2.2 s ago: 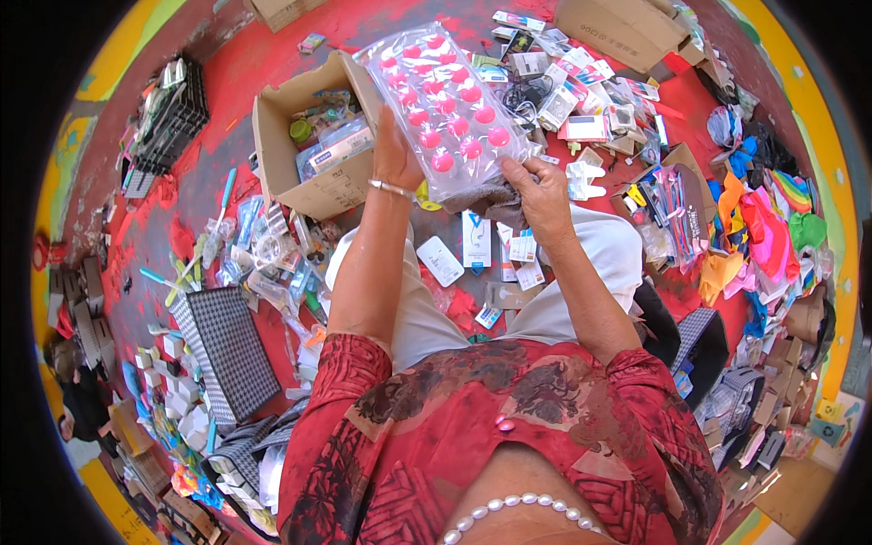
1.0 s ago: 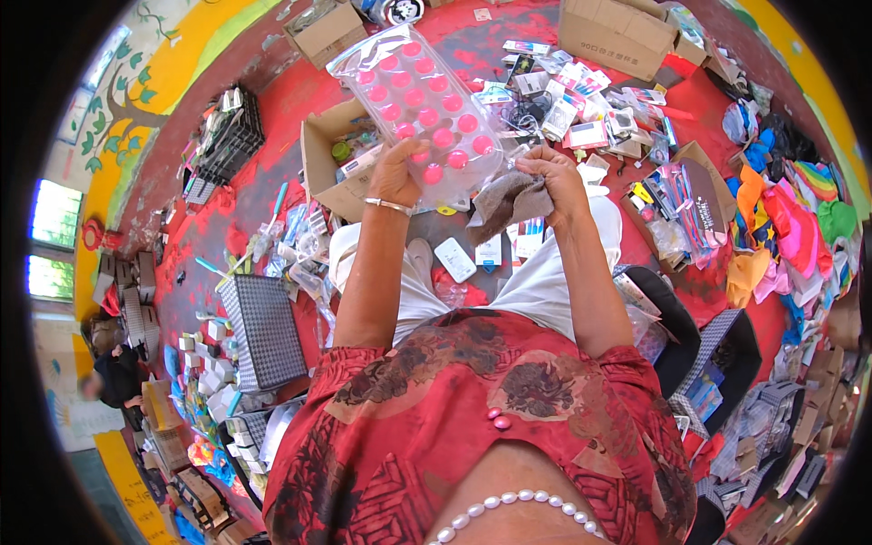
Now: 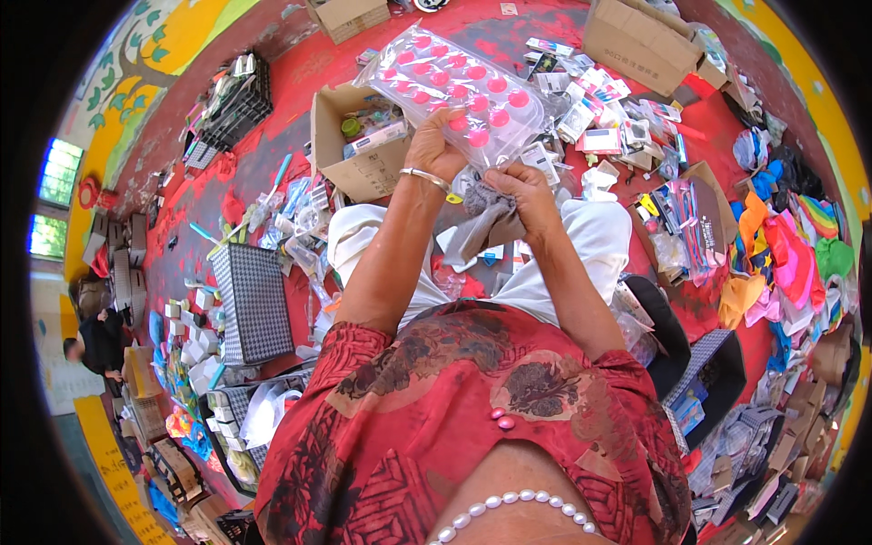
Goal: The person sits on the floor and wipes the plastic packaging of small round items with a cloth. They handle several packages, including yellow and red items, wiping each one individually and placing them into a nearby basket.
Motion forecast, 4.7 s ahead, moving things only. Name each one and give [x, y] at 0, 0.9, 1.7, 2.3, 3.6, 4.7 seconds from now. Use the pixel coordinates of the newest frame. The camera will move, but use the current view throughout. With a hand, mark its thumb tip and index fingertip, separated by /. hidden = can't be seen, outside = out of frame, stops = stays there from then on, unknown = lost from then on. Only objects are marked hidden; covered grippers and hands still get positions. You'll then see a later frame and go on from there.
packaged clear ice tray with pink round cups: [452, 90] [432, 85] [431, 89] [445, 93] [445, 97] [468, 103]
gray-brown wiping cloth: [480, 215] [480, 216] [536, 141] [557, 149] [589, 119] [565, 110]
left hand: [459, 109]/[461, 97] [455, 111]/[439, 84] [458, 123]/[457, 108] [462, 124]/[460, 114] [462, 128]/[459, 115] [466, 156]/[458, 103]
right hand: [491, 173]/[484, 168] [485, 166]/[476, 173] [547, 129]/[553, 131] [569, 97]/[570, 97] [598, 93]/[601, 97] [573, 122]/[579, 77]

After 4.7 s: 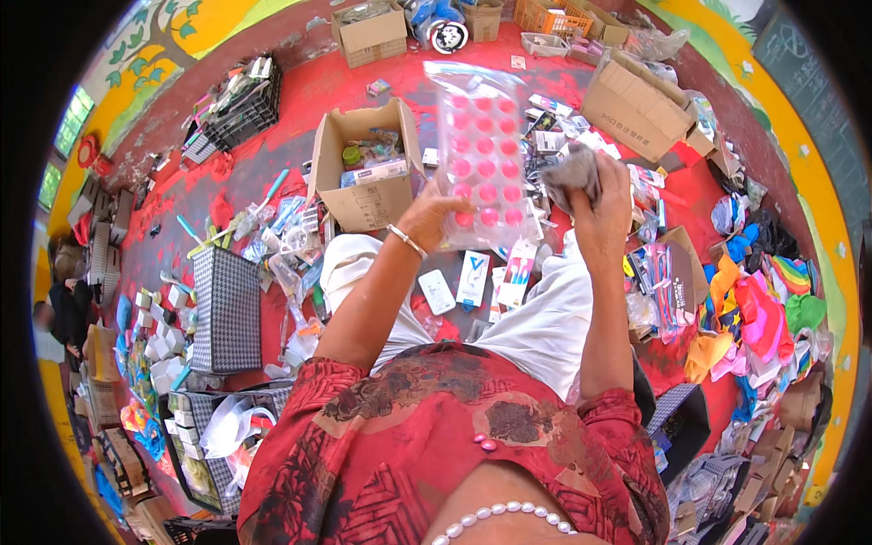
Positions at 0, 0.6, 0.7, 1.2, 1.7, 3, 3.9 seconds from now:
packaged clear ice tray with pink round cups: [482, 157] [478, 160] [484, 164] [493, 179] [489, 175] [511, 164] [471, 173]
gray-brown wiping cloth: [570, 177] [453, 202] [458, 219] [603, 104] [559, 108] [440, 193] [593, 163]
left hand: [473, 206]/[471, 155] [460, 220]/[454, 165] [456, 226]/[459, 170] [453, 244]/[458, 179] [456, 238]/[461, 174] [481, 234]/[477, 177] [448, 240]/[447, 181]
right hand: [575, 188]/[587, 148] [473, 203]/[469, 186] [478, 228]/[474, 209] [604, 106]/[619, 94] [557, 107]/[563, 97] [468, 179]/[464, 168] [610, 148]/[592, 152]

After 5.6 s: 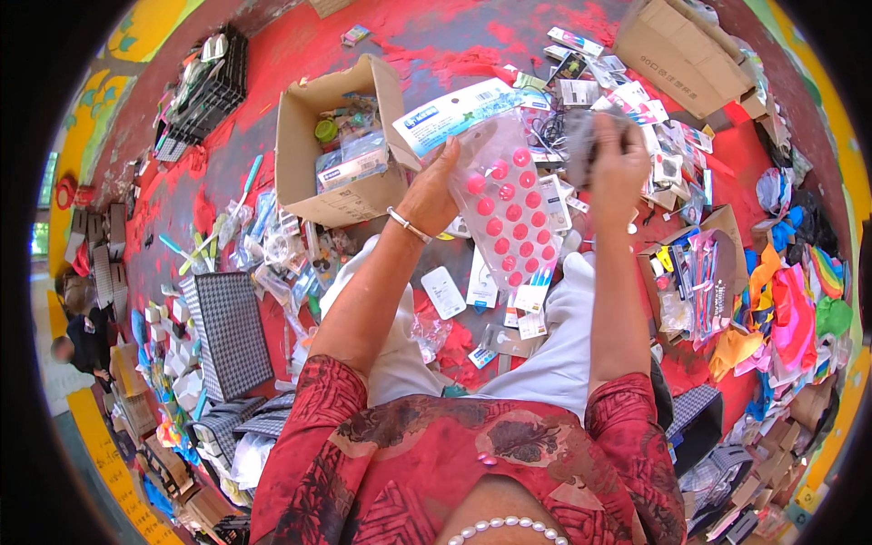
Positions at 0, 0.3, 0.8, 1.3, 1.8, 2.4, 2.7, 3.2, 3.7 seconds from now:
packaged clear ice tray with pink round cups: [501, 198] [519, 221] [504, 217] [507, 237] [512, 232] [510, 244] [465, 219] [406, 310] [384, 340]
gray-brown wiping cloth: [583, 144] [527, 151] [603, 147] [528, 154] [540, 152] [593, 160] [579, 191] [527, 325] [534, 345]
left hand: [451, 136]/[478, 125] [474, 159]/[510, 159] [444, 146]/[495, 144] [486, 183]/[508, 194] [509, 209]/[516, 203] [469, 179]/[503, 173] [399, 164]/[433, 145] [312, 269]/[346, 240] [256, 304]/[297, 262]
right hand: [587, 119]/[586, 125] [522, 145]/[528, 131] [615, 126]/[617, 133] [526, 142]/[536, 132] [564, 134]/[558, 133] [597, 140]/[603, 143] [590, 158]/[575, 168] [530, 283]/[505, 295] [526, 327]/[507, 303]

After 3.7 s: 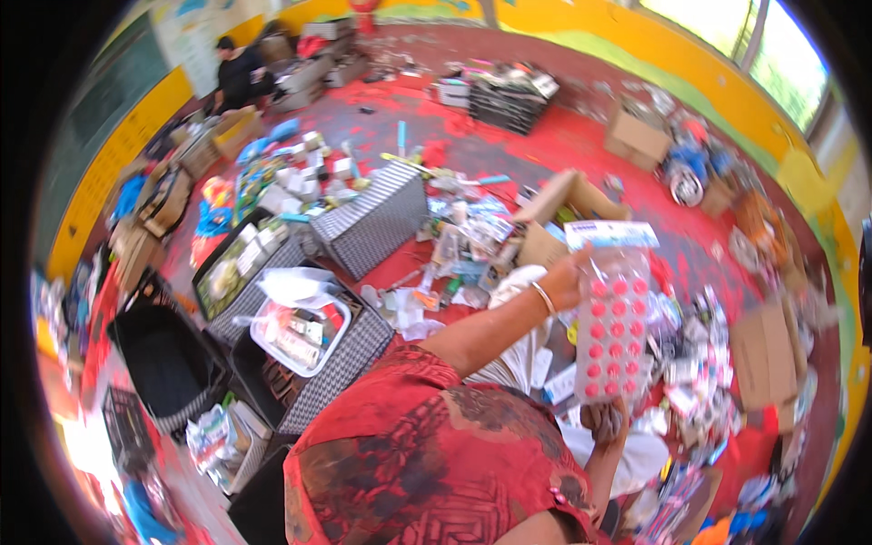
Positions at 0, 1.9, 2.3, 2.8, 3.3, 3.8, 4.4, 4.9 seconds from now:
packaged clear ice tray with pink round cups: [613, 316] [657, 310] [655, 305] [648, 282] [651, 292] [660, 292] [683, 309] [672, 283]
gray-brown wiping cloth: [601, 420] [646, 422] [696, 384] [707, 352] [706, 373] [639, 398] [643, 404] [643, 392]
left hand: [590, 241]/[620, 253] [639, 349]/[658, 324] [641, 341]/[658, 315] [643, 306]/[649, 288] [644, 306]/[649, 295] [651, 322]/[662, 298] [656, 339]/[671, 318] [661, 279]/[673, 282]
right hand: [614, 401]/[605, 386] [663, 401]/[664, 392] [724, 364]/[726, 362] [705, 351]/[712, 342] [710, 378]/[718, 366] [677, 382]/[659, 371] [668, 386]/[667, 372] [628, 369]/[656, 343]

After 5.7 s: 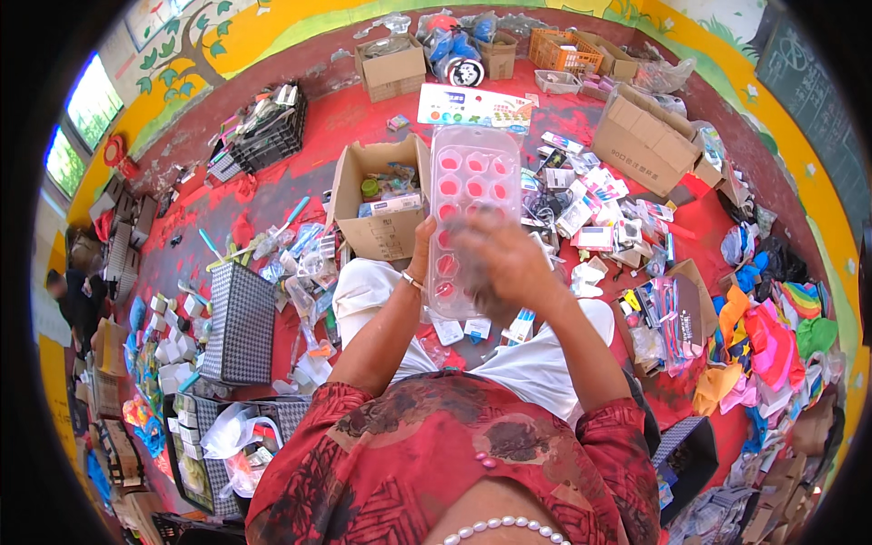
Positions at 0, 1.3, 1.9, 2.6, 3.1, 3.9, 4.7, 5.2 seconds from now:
packaged clear ice tray with pink round cups: [474, 198] [422, 197] [447, 192] [469, 204] [470, 202] [448, 181] [473, 190] [487, 204]
gray-brown wiping cloth: [480, 279] [529, 284] [502, 316] [523, 313] [510, 315] [496, 301] [504, 295] [515, 298]
left hand: [429, 216]/[474, 209] [390, 200]/[412, 186] [431, 218]/[451, 192] [456, 210]/[459, 192] [457, 199]/[459, 184] [434, 175]/[432, 161] [459, 185]/[461, 173] [470, 194]/[472, 180]
right hand: [483, 258]/[464, 228] [550, 243]/[544, 243] [516, 263]/[513, 267] [546, 267]/[536, 271] [518, 271]/[510, 268] [500, 245]/[488, 256] [519, 239]/[508, 251] [534, 240]/[524, 247]

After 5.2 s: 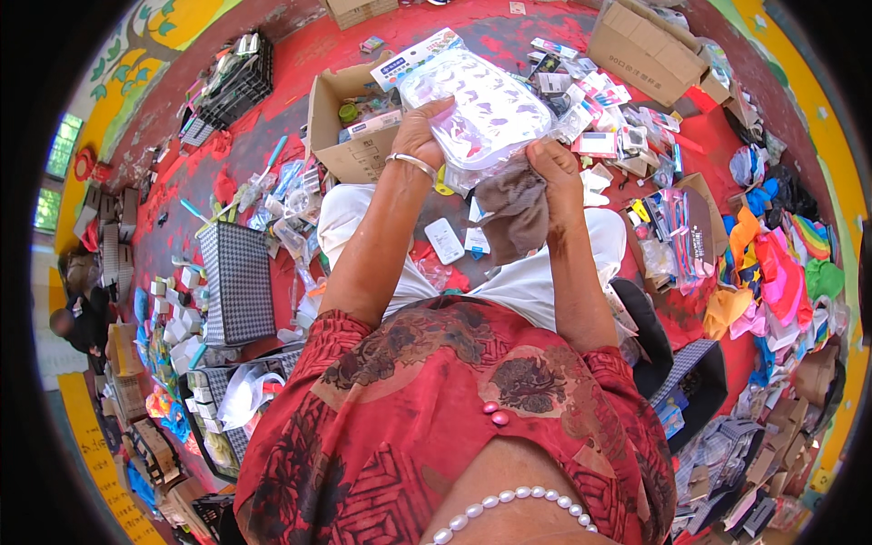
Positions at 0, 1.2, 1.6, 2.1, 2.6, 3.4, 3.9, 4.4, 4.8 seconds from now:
packaged clear ice tray with pink round cups: [471, 106] [429, 84] [446, 80] [432, 86] [472, 103] [449, 116] [470, 113] [428, 99] [454, 115]
gray-brown wiping cloth: [514, 210] [496, 221] [525, 121] [539, 123] [603, 110] [479, 180] [443, 83] [554, 201] [504, 196]
left hand: [451, 98]/[453, 84] [436, 81]/[427, 70] [446, 88]/[443, 80] [441, 95]/[432, 80] [479, 128]/[474, 93] [445, 139]/[443, 98] [422, 98]/[456, 96] [389, 89]/[408, 81] [417, 75]/[431, 83]
right hand: [531, 143]/[519, 152] [500, 169]/[497, 179] [489, 155]/[485, 145] [540, 137]/[541, 131] [640, 85]/[617, 83] [503, 184]/[487, 170] [464, 103]/[466, 76] [568, 162]/[557, 149] [509, 127]/[494, 138]

